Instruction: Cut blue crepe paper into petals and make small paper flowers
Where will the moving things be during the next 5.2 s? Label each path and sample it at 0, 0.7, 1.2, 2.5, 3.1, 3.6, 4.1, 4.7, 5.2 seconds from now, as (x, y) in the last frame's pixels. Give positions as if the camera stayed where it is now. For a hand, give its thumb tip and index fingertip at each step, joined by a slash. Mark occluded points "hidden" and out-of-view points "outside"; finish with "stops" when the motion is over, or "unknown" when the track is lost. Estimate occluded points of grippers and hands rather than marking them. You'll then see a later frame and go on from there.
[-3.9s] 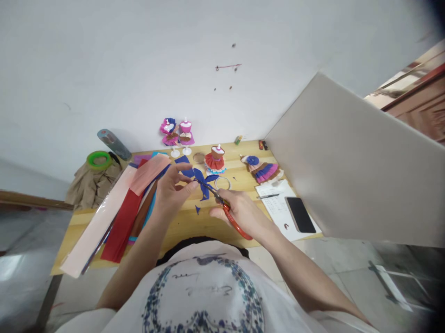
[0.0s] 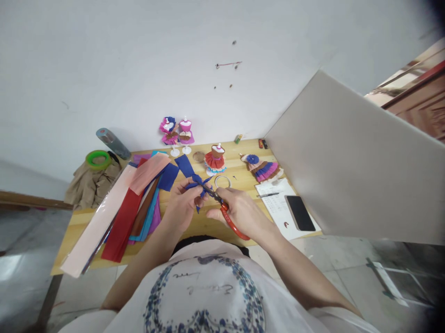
scissors with red and yellow handles: (220, 202) (220, 201) (220, 201) (238, 179) (238, 178) (242, 177) (238, 194) (214, 213) (211, 209)
blue crepe paper flower: (200, 184) (199, 184) (199, 184) (208, 190) (207, 189) (198, 186) (170, 195) (164, 199) (177, 196)
left hand: (205, 187)/(201, 187) (205, 188)/(203, 188) (204, 188)/(201, 187) (210, 191)/(211, 192) (212, 188)/(208, 191) (202, 183)/(195, 184) (172, 188)/(168, 192) (166, 194)/(165, 197) (180, 191)/(177, 195)
right hand: (202, 211)/(217, 206) (202, 210)/(217, 207) (202, 211)/(215, 205) (215, 186)/(220, 176) (215, 185)/(220, 174) (222, 178)/(229, 171) (227, 190)/(230, 190) (213, 219)/(214, 210) (207, 209)/(208, 208)

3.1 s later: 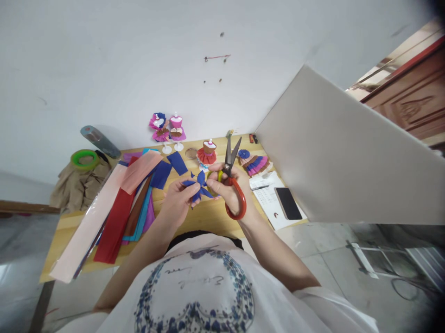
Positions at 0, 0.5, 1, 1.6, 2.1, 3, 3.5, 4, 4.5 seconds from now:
scissors with red and yellow handles: (227, 173) (232, 172) (230, 188) (208, 208) (204, 205) (197, 212) (197, 212) (197, 212) (206, 207)
blue crepe paper flower: (197, 185) (188, 182) (161, 193) (156, 197) (168, 194) (190, 174) (185, 179) (185, 181) (166, 184)
long blue crepe paper offcut: (207, 193) (219, 193) (216, 194) stops
left hand: (203, 184)/(199, 187) (192, 179)/(186, 180) (163, 186)/(160, 190) (157, 192)/(156, 196) (171, 189)/(169, 193) (193, 173)/(191, 186) (189, 184)/(186, 189) (188, 184)/(187, 187) (167, 183)/(165, 186)
right hand: (206, 180)/(210, 170) (213, 173)/(220, 167) (219, 185)/(223, 185) (207, 214)/(208, 206) (201, 205)/(201, 204) (190, 174)/(197, 175) (183, 181)/(193, 180) (183, 183)/(191, 183) (201, 207)/(202, 204)

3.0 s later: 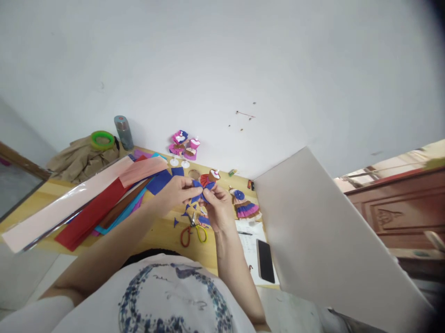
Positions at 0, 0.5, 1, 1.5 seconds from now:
blue crepe paper flower: (202, 190) (195, 192) (194, 194) (177, 189)
left hand: (205, 190)/(198, 200) (199, 197)/(192, 200) (196, 197)/(193, 199) (179, 189)/(174, 190)
right hand: (204, 189)/(205, 193) (195, 193)/(201, 196) (194, 194)/(198, 197) (186, 225)/(188, 223)

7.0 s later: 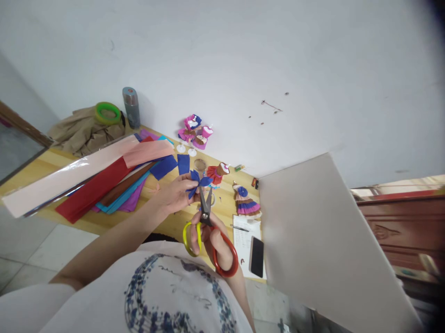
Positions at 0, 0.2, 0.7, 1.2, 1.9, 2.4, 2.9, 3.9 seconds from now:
left hand: (201, 184)/(198, 182) (200, 184)/(196, 184) (199, 172)/(194, 175) (197, 173)/(193, 176) (200, 177)/(195, 180) stops
right hand: (214, 230)/(194, 222) (214, 228)/(193, 222) (208, 225)/(191, 222) (208, 223)/(192, 222) (207, 220)/(191, 218) (207, 218)/(195, 218) (209, 229)/(191, 223) (206, 223)/(192, 218)

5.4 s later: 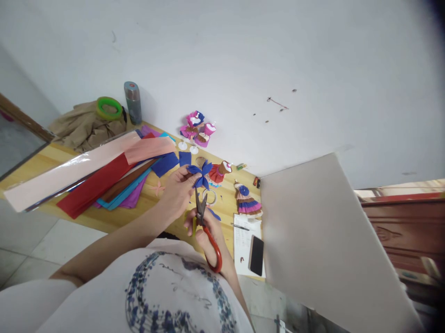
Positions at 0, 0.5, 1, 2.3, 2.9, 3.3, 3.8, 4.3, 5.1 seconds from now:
scissors with red and yellow handles: (202, 221) (205, 222) (208, 216) (202, 221) (203, 220) (209, 219) (235, 197) (225, 192) (223, 195)
blue crepe paper flower: (202, 175) (200, 173) (202, 175) (202, 174) (201, 173) (200, 174) (202, 185) (202, 195) (201, 191)
left hand: (206, 173)/(198, 174) (204, 173)/(198, 174) (206, 176)/(200, 176) (203, 173)/(197, 173) (203, 173)/(197, 173) (201, 174)/(198, 175) (201, 187)/(200, 184) (204, 198)/(201, 197) (199, 189)/(199, 190)
right hand: (199, 232)/(187, 221) (201, 230)/(190, 219) (205, 223)/(197, 214) (200, 231)/(188, 219) (199, 231)/(190, 218) (207, 230)/(195, 216) (213, 202)/(223, 186) (201, 195)/(210, 177) (205, 191)/(212, 184)

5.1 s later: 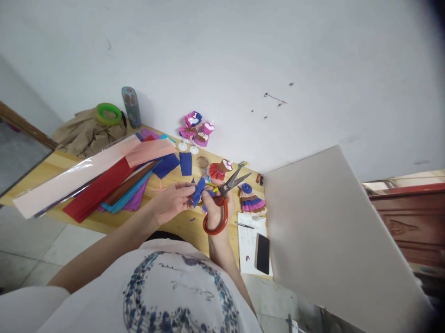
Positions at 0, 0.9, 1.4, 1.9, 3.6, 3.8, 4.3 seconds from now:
scissors with red and yellow handles: (222, 193) (208, 218) (216, 217) (205, 221) (215, 227) (217, 222) (213, 219)
blue crepe paper flower: (199, 191) (191, 184) (194, 189) (195, 189) hidden (193, 198) (192, 197)
right hand: (203, 191)/(210, 183) (207, 231)/(197, 220) (210, 225)/(197, 214) (197, 235)/(190, 223) (207, 241)/(198, 226) (214, 237)/(202, 226) (214, 232)/(202, 226)

